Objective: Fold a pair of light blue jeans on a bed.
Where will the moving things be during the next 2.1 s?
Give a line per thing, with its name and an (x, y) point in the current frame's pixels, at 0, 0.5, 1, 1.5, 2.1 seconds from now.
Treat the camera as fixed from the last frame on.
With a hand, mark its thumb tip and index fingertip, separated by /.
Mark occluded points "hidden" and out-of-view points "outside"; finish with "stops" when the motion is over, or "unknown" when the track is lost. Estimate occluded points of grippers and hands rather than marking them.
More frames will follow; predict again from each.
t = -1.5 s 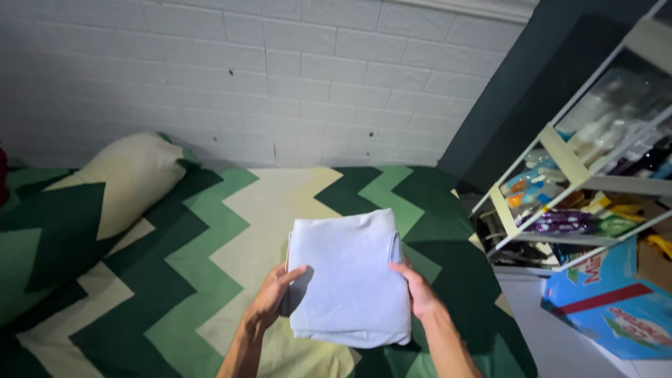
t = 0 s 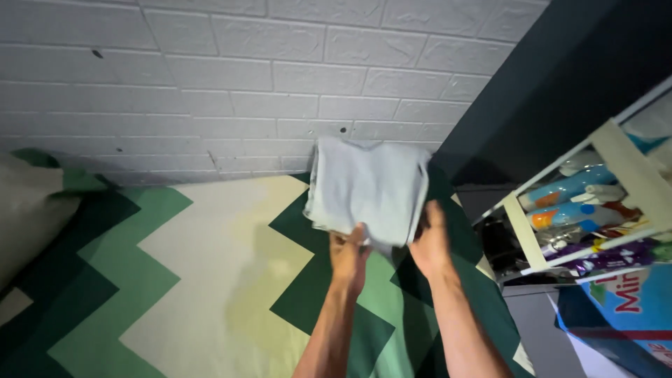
left hand: (359, 231)/(346, 219) (354, 263)/(349, 254) (348, 349)/(341, 316) outside outside
right hand: (431, 211)/(414, 209) (382, 265)/(401, 246) (358, 303)/(379, 277) outside outside

